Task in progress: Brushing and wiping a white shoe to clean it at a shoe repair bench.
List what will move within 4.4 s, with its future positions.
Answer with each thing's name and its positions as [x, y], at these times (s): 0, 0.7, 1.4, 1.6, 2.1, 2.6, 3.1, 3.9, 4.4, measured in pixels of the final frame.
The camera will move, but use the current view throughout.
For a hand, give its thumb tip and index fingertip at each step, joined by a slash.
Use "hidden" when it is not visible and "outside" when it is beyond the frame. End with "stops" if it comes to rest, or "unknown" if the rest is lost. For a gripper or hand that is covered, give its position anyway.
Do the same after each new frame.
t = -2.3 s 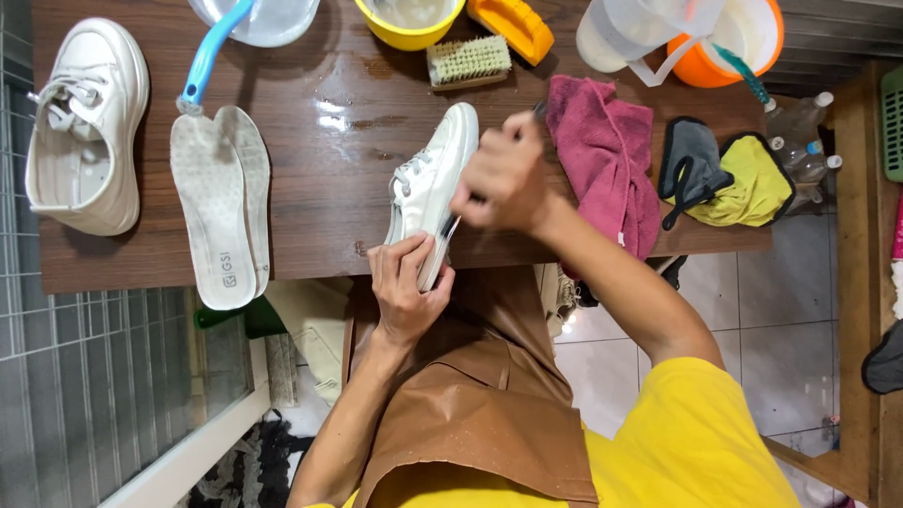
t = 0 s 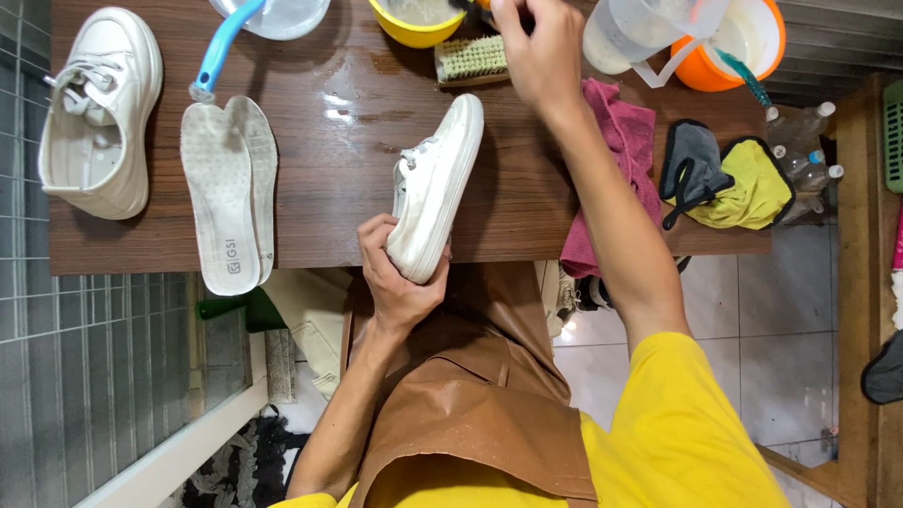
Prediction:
black toothbrush: [476, 8] [480, 188] [498, 140] [468, 190] [504, 117] [475, 172] [513, 134] [532, 117] [493, 169]
left hand: [446, 246]/[396, 231] [441, 250]/[402, 244] [442, 254]/[401, 238] [441, 259]/[404, 239] [441, 258]/[404, 232] [436, 264]/[408, 234] [433, 262]/[413, 234] [442, 267]/[414, 227] [441, 265]/[416, 227]
right hand: [501, 11]/[507, 45] [460, 181]/[478, 198] [473, 144]/[489, 161] [456, 189]/[473, 202] [479, 137]/[491, 152] [458, 177]/[479, 188] [488, 135]/[506, 151] [508, 118]/[515, 142] [483, 160]/[495, 177]

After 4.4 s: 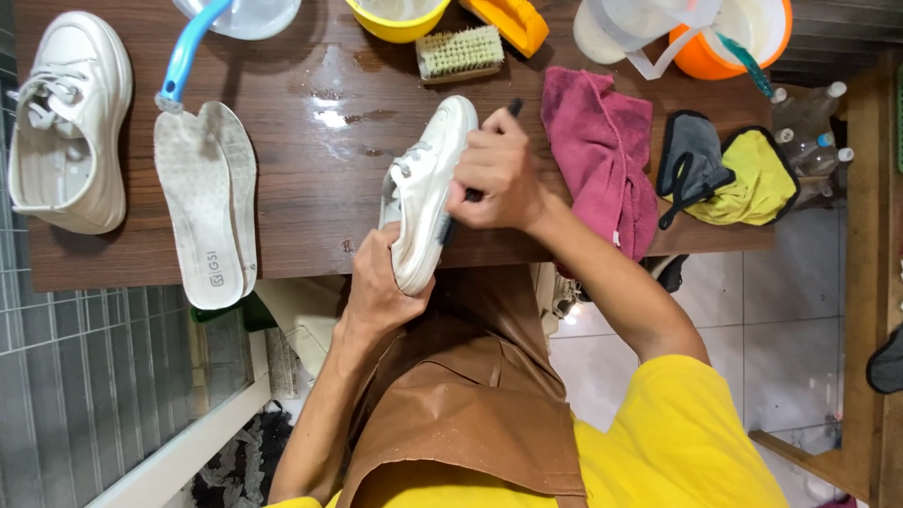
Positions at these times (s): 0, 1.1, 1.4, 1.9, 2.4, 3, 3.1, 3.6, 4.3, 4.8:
black toothbrush: [478, 175] [519, 105] [517, 112] [498, 153] [472, 189] [464, 205] [485, 173] [462, 209] [471, 218] [466, 234]
left hand: [430, 272]/[401, 236] [433, 275]/[414, 240] [433, 277]/[415, 241] [426, 270]/[413, 251] [428, 270]/[412, 252] stops
right hand: [468, 166]/[481, 183] [494, 118]/[507, 135] [492, 123]/[505, 141] [471, 151]/[492, 162] [452, 187]/[474, 201] [445, 204]/[468, 216] [456, 178]/[479, 191] [445, 208]/[465, 220] [449, 210]/[472, 229] [440, 231]/[462, 245]

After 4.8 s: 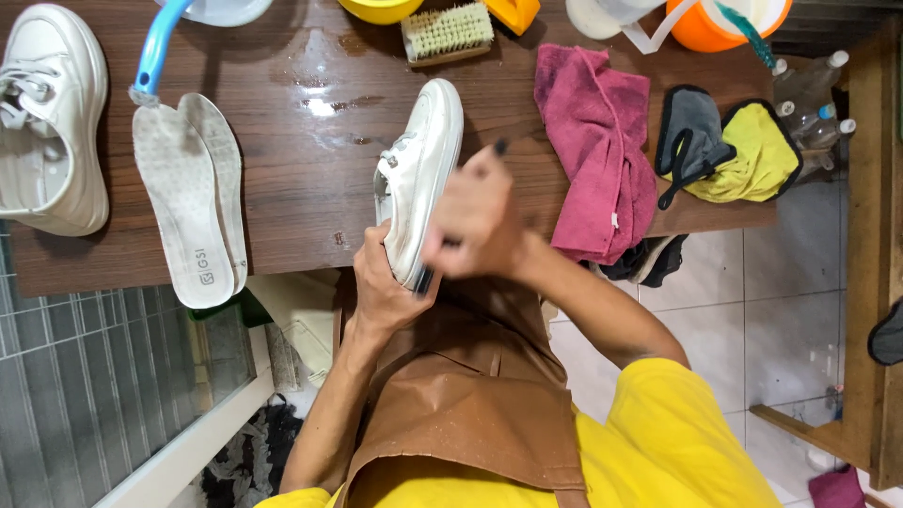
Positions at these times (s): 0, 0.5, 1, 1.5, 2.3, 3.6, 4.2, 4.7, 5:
white sneaker: [418, 181] [423, 176] [418, 179] [419, 182] [419, 184] [402, 183] [399, 183] [394, 184] [392, 186]
black toothbrush: [460, 220] [489, 167] [462, 218] [475, 193] [473, 187] [478, 173] [476, 170] [446, 233] [447, 233]
left hand: [430, 258]/[400, 242] [429, 261]/[400, 240] [432, 259]/[396, 246] [432, 259]/[396, 247] [436, 262]/[394, 242] [424, 263]/[382, 246] [428, 262]/[377, 249] stops
right hand: [433, 218]/[456, 231] [450, 181]/[470, 200] [438, 212]/[460, 225] [442, 199]/[467, 214] [449, 189]/[468, 204] [439, 189]/[465, 209] [447, 184]/[467, 206] [425, 224]/[447, 242] [425, 220]/[446, 237]

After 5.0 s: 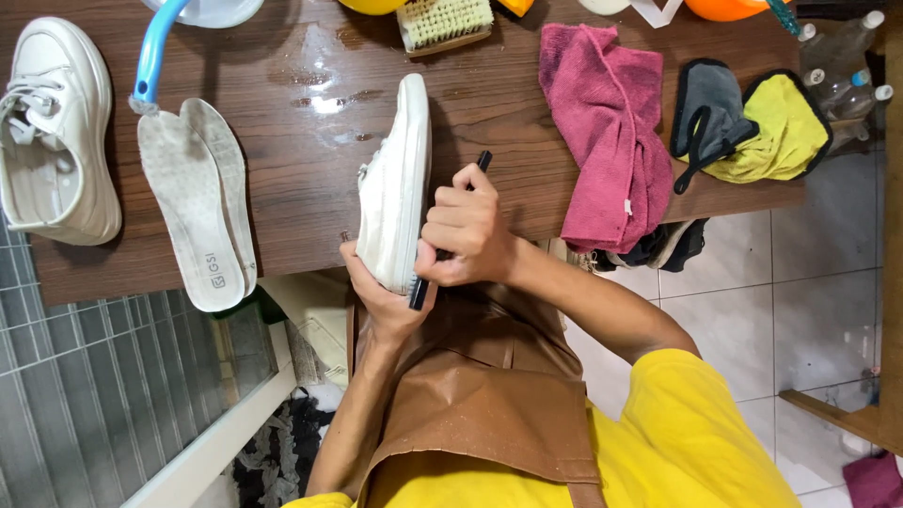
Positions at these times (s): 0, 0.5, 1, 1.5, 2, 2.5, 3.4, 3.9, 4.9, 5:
white sneaker: [395, 186] [399, 191] [389, 188] [395, 190] [394, 189] [405, 192] [407, 189] [418, 189] [428, 197] [424, 188]
black toothbrush: [450, 233] [480, 159] [444, 210] [468, 168] [483, 110] [484, 122] [441, 220] [475, 178] [473, 232] [492, 174]
left hand: [432, 264]/[379, 250] [431, 262]/[382, 252] [420, 264]/[373, 251] [422, 264]/[371, 253] [423, 264]/[369, 251] [430, 268]/[378, 254] [419, 280]/[382, 258] [430, 281]/[388, 248] [435, 278]/[401, 259] [437, 277]/[400, 262]
right hand: [427, 221]/[449, 238] [442, 164]/[460, 189] [419, 201]/[441, 217] [445, 158]/[461, 179] [458, 112]/[475, 136] [460, 135]/[475, 154] [418, 223]/[444, 230] [454, 181]/[472, 201] [445, 226]/[470, 241] [459, 190]/[484, 206]

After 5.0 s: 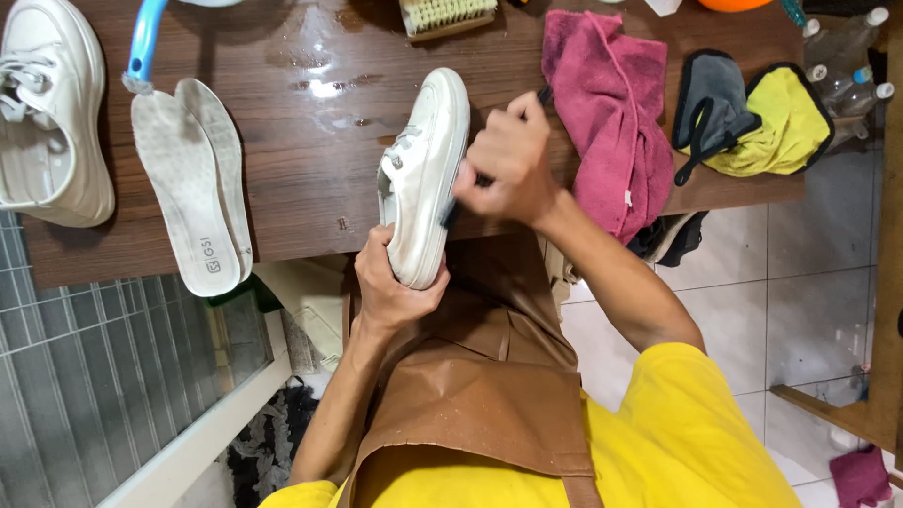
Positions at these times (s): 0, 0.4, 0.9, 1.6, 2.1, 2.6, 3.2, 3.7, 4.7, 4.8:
black toothbrush: [492, 161] [484, 170] [464, 214] [475, 199] [467, 207] [490, 164] [481, 188] [494, 155] [502, 127] [488, 158]
left hand: [434, 266]/[398, 250] [436, 263]/[396, 247] [436, 262]/[392, 250] [430, 257]/[395, 230] [440, 254]/[403, 228] [446, 260]/[413, 225] [441, 259]/[416, 230] stops
right hand: [459, 177]/[483, 193] [448, 182]/[471, 199] [432, 217]/[462, 225] [447, 200]/[468, 215] [438, 216]/[462, 227] [459, 176]/[484, 190] [452, 192]/[476, 209] [464, 160]/[488, 175] [473, 130]/[495, 147] [468, 141]/[491, 157]

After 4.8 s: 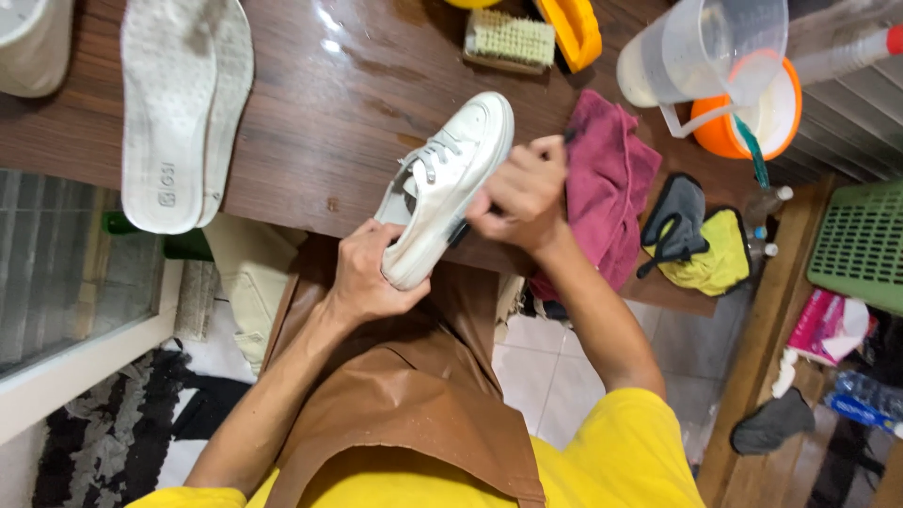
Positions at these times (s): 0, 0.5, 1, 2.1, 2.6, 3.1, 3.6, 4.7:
white sneaker: [447, 188] [445, 192] [445, 195] [446, 185] [444, 190] [437, 186] [428, 195] [375, 210]
black toothbrush: [505, 198] [548, 155] [532, 177] [521, 192] [466, 249] [532, 173] [506, 184] hidden
left hand: [429, 276]/[409, 244] [429, 276]/[409, 246] [429, 276]/[406, 247] [429, 274]/[405, 250] [423, 273]/[400, 249] [418, 270]/[391, 248] [411, 274]/[375, 249] [375, 282]/[339, 259]
right hand: [493, 175]/[508, 198] [520, 151]/[532, 174] [513, 161]/[525, 186] [482, 196]/[497, 220] [446, 240]/[476, 260] [493, 175]/[512, 206] [496, 170]/[506, 194] [593, 46]/[634, 15]

